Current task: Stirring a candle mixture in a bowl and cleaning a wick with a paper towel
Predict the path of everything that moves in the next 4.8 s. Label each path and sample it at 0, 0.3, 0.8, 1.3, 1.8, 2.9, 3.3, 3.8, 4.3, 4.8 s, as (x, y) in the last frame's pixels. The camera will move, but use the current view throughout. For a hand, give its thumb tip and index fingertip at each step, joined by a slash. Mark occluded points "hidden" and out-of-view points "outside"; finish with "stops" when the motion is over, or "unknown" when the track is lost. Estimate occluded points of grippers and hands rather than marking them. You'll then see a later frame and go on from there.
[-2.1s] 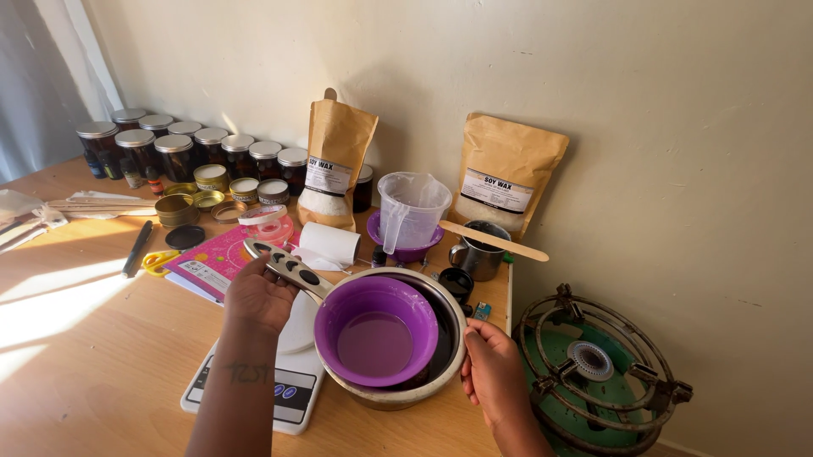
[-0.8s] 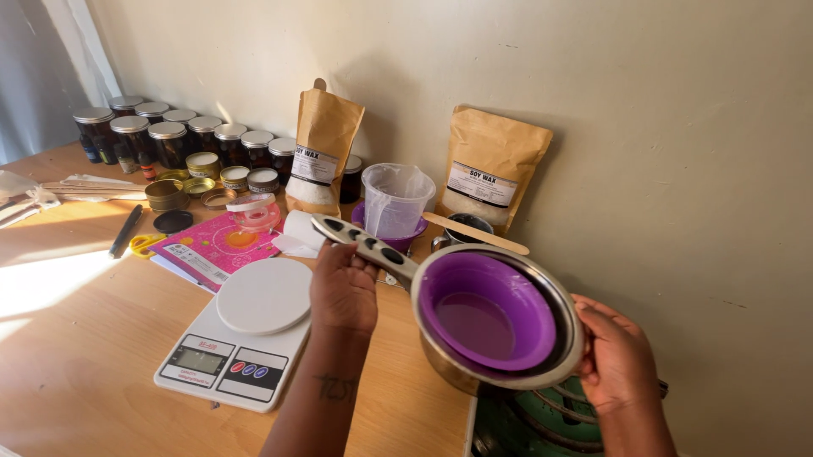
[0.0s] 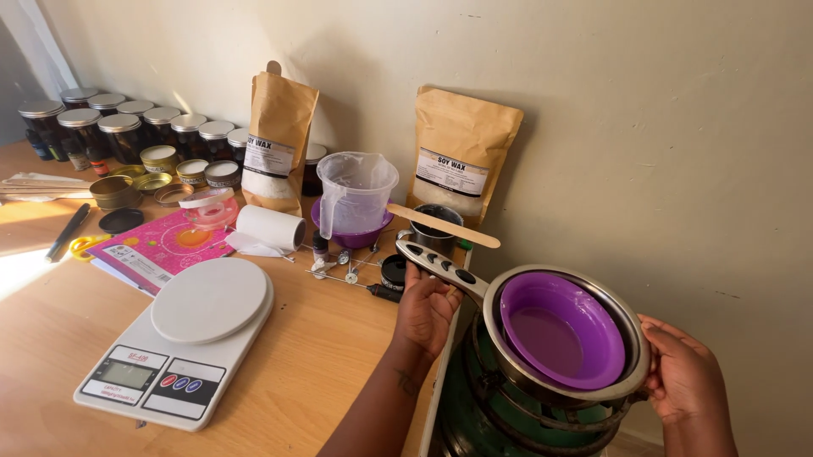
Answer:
steel saucepan with long handle: (565, 336) (574, 335) (571, 327) (571, 327) (573, 320) stops
purple bowl of melted wax: (561, 329) (571, 329) (570, 321) (572, 320) (572, 308) (574, 298) (577, 300) (582, 298) stops
left hand: (446, 288)/(424, 241) (459, 288)/(436, 238) (458, 285)/(434, 241) (466, 289)/(428, 252) (464, 289)/(429, 247) (473, 274)/(453, 258) stops
right hand: (647, 327)/(636, 317) (652, 331)/(642, 320) (642, 324)/(635, 313) (639, 317)/(630, 309) (638, 310)/(632, 301) (640, 318)/(635, 338) (639, 319)/(629, 315) (640, 316)/(637, 310) (640, 316)/(637, 310) (645, 318)/(636, 320)

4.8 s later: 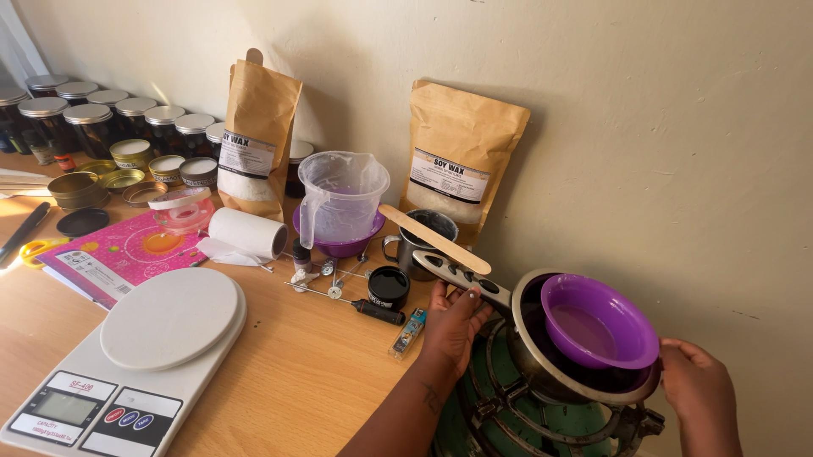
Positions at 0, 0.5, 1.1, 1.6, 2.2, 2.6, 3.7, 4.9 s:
steel saucepan with long handle: (584, 340) (574, 342) (592, 326) (587, 329) (577, 338) stops
purple bowl of melted wax: (600, 321) (590, 349) (592, 313) (591, 312) (591, 339) (596, 345) (590, 336) (586, 327)
left hand: (476, 289)/(459, 270) (474, 285)/(462, 286) (478, 263)/(468, 266) (475, 268)/(464, 269) stops
right hand: (664, 343)/(652, 345) (659, 353)/(642, 361) (676, 334)/(678, 333) (668, 335)/(669, 335) (651, 346)/(649, 346) (652, 348)/(651, 347) (656, 350)/(658, 354) (657, 347)/(653, 349)

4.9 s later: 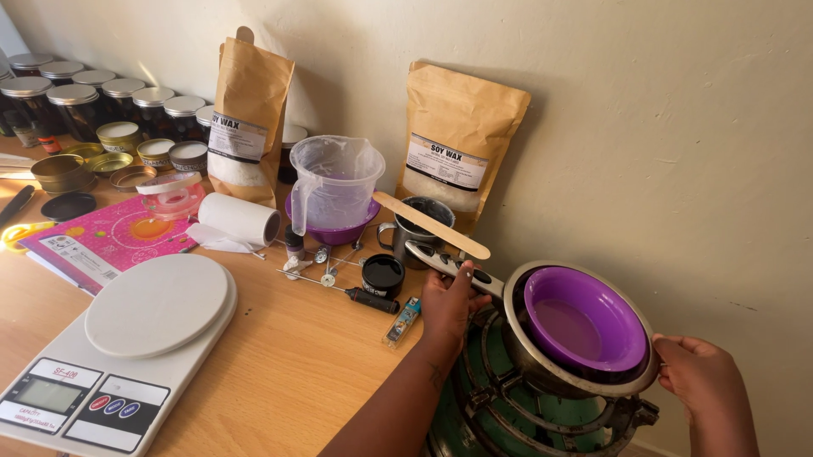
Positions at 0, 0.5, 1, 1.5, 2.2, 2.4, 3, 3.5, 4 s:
purple bowl of melted wax: (584, 319) (581, 314) (573, 310) (568, 324) stops
black probe thermometer: (372, 300) (372, 300) (372, 300) (372, 300) (372, 300) (372, 300) (360, 311) (320, 335) (283, 343)
left hand: (469, 262)/(463, 266) (477, 265)/(465, 265) (464, 272)/(456, 270) (475, 356)/(468, 343) (378, 336)/(387, 325) (327, 347)/(334, 314) (328, 339)/(332, 319) (265, 323)/(263, 306) (290, 253)/(280, 253)
right hand: (657, 338)/(652, 341) (662, 337)/(654, 337) (671, 344)/(677, 336) (609, 363)/(602, 347) (399, 384)/(391, 358) (393, 328)/(394, 317) (375, 325)/(376, 310) (343, 333)/(344, 321) (277, 342)/(271, 338)

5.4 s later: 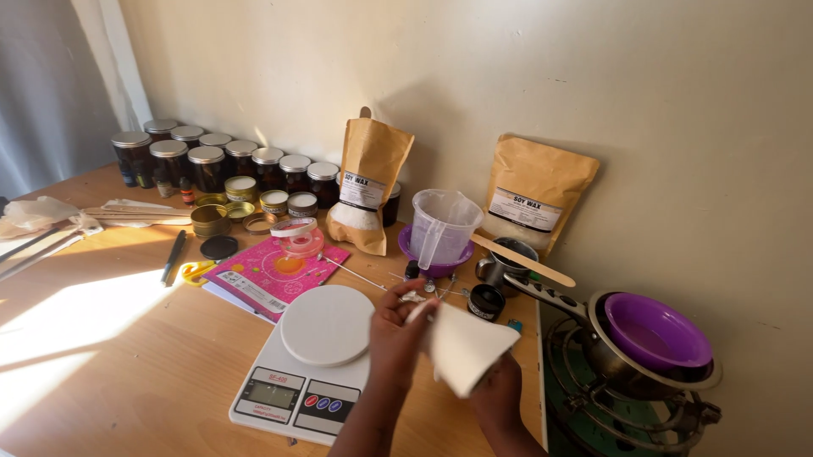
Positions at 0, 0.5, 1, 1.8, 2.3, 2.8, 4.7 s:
black probe thermometer: hidden hidden (463, 343) (463, 343) (463, 343) (463, 343) (402, 290)
white paper towel roll: (467, 345) (425, 383) (430, 402) (371, 335) (329, 250) hidden (381, 269)
white paper towel sheet: hidden hidden hidden (462, 374) (459, 375) (470, 359) (416, 452)
left hand: (437, 301)/(424, 283) (420, 297)/(435, 299) (446, 316)/(452, 321) (357, 264)/(357, 275) (332, 251)/(330, 217) (351, 232)/(333, 213) (395, 297)/(404, 297)
right hand: (466, 362)/(469, 349) (410, 410)/(455, 336) (440, 360)/(415, 352) (485, 348)/(485, 373) (472, 357)/(477, 339) (502, 346)/(493, 322) outside/(430, 421)

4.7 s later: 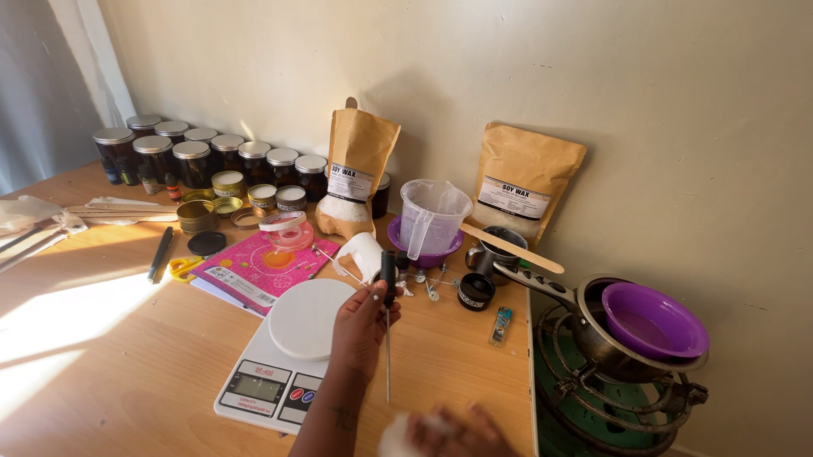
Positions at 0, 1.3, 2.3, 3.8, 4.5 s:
black probe thermometer: (387, 277) (447, 351) (415, 364) stops
white paper towel sheet: (409, 437) (445, 340) (425, 352) (424, 341) (431, 338)
small crumpled tissue scrap: (404, 288) (404, 288) hidden (417, 309) (465, 293)
left hand: (383, 285)/(392, 285) (390, 292)/(407, 299) (385, 313)/(395, 312) (410, 308)/(412, 301) (433, 326)/(418, 294)
right hand: (444, 454)/(422, 406) (461, 291)/(451, 323) (457, 321)/(432, 325) (430, 315)/(417, 304) (465, 302)/(470, 300)

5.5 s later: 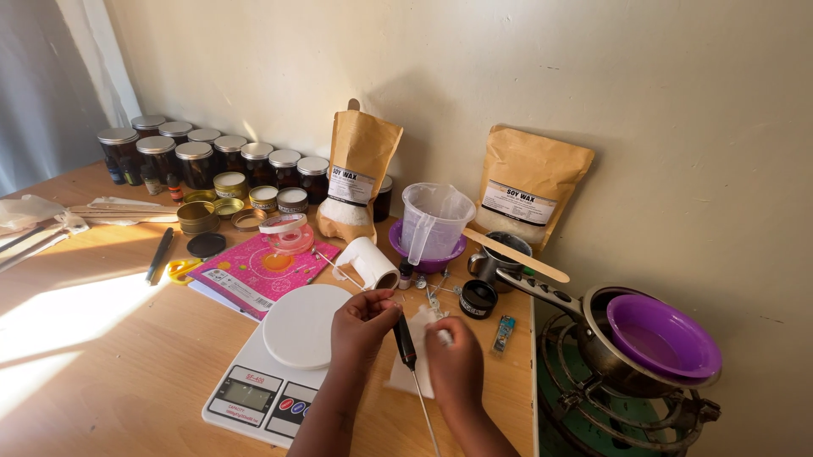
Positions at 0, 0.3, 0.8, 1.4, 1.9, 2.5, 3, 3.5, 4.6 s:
black probe thermometer: (404, 340) (408, 344) (444, 345) (451, 352) (452, 350) (455, 336) (445, 319) (442, 320) (446, 346)
white paper towel sheet: (417, 350) (426, 341) (453, 325) (463, 335) (460, 330) (437, 315) (434, 307) (437, 306) (460, 329)
left hand: (399, 307)/(395, 295) (405, 311)/(398, 299) (392, 294)/(412, 297) (451, 348)/(441, 373) (459, 355)/(443, 376) (452, 337)/(448, 355) (442, 328)/(442, 344) (443, 328)/(445, 346) (446, 340)/(446, 355)
right hand: (433, 330)/(434, 334) (436, 324)/(436, 318) (457, 313)/(444, 315) (478, 316)/(459, 317) (466, 318)/(461, 316) (476, 305)/(438, 328) (448, 311)/(452, 296) (447, 313)/(448, 295) (475, 301)/(455, 307)

